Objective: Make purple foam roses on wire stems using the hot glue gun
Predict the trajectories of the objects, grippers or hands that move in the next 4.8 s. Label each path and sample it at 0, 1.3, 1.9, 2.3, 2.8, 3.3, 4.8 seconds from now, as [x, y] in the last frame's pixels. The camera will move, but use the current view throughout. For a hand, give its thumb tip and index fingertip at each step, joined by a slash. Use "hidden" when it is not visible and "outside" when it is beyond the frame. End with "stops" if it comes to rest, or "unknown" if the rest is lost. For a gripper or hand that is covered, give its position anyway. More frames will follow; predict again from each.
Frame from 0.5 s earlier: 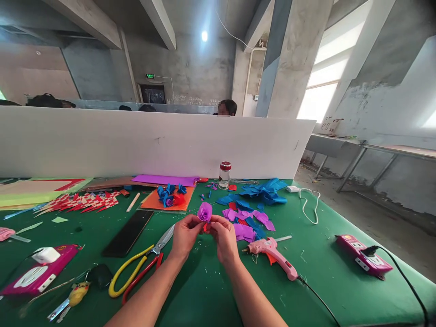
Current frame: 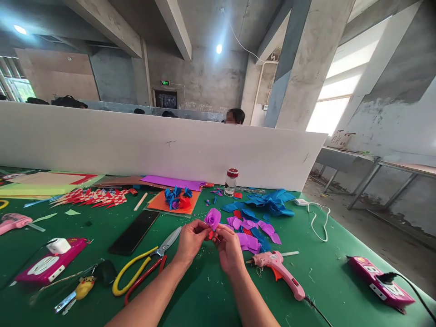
purple foam rose: [213, 218] [213, 218] [213, 218] [178, 201] [164, 199] [162, 199] [178, 201]
red foam rose: [184, 202] [184, 202] [184, 202] [184, 202] hidden hidden [220, 216]
left hand: [215, 229]/[210, 231] [214, 230]/[210, 232] [215, 229]/[211, 232] [188, 209]/[184, 211] [174, 206]/[170, 208] [175, 205]/[170, 208] [187, 208]/[182, 210]
right hand: [216, 233]/[214, 228] [216, 231]/[214, 226] [215, 226]/[214, 226] [228, 219]/[227, 216] [176, 208]/[174, 209] [199, 196]/[195, 196] [225, 224]/[224, 223]

